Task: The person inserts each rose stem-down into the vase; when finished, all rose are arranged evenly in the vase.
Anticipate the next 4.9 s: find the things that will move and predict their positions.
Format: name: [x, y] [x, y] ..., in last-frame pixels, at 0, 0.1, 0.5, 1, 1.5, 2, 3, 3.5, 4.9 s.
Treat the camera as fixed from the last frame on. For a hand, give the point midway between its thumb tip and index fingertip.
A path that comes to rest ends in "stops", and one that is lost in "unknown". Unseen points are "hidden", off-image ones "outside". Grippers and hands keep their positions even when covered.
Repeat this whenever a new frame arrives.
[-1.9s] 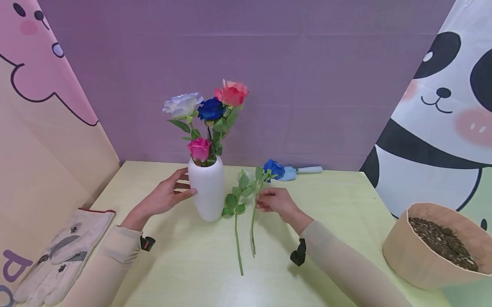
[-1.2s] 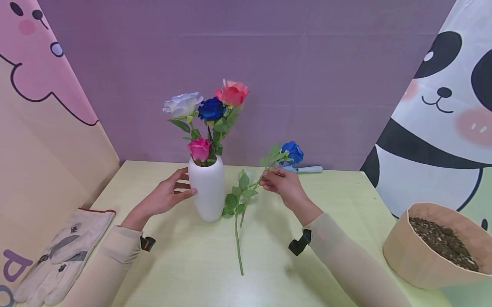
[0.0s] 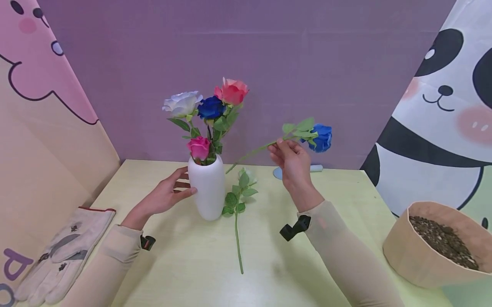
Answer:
blue rose with leafy stem: [286, 138] [286, 137] [284, 132] [282, 129] [269, 128] [255, 135] [243, 135] [235, 131] [229, 132]
right hand: [288, 142] [289, 140] [286, 136] [282, 132] [267, 133] [252, 140] [243, 141] [235, 142] [229, 144]

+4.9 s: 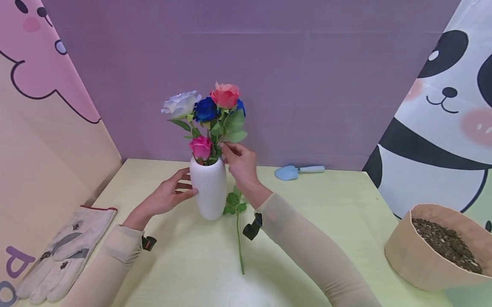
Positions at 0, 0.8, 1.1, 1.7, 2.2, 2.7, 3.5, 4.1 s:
right hand: [231, 144] [230, 149] [229, 152] [229, 157] [235, 165] [243, 179] [248, 197] [248, 207]

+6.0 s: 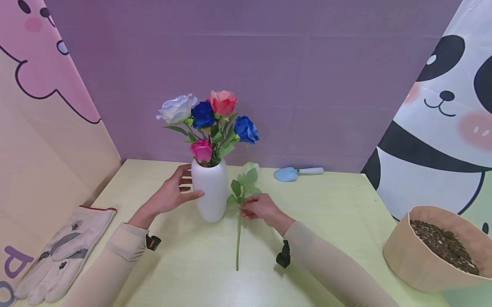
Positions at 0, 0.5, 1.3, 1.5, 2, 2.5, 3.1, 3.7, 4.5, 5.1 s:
pale green-white rose: [241, 206] [246, 195] [258, 178] [264, 172] [277, 158] [283, 146] [290, 136] [277, 135] [255, 136] [253, 133]
right hand: [251, 203] [256, 192] [269, 176] [273, 169] [283, 159] [290, 146] [293, 139] [275, 140] [250, 145] [248, 142]

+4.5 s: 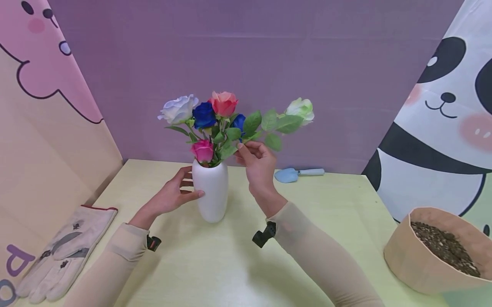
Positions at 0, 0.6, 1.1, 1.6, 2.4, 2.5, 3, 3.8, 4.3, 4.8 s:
pale green-white rose: [256, 136] [253, 134] [245, 132] [245, 135] [241, 134] [240, 133] [241, 136] [231, 138] [235, 139] [235, 140]
right hand: [250, 145] [248, 143] [242, 147] [241, 148] [239, 148] [238, 149] [240, 148] [236, 153] [237, 155] [245, 157]

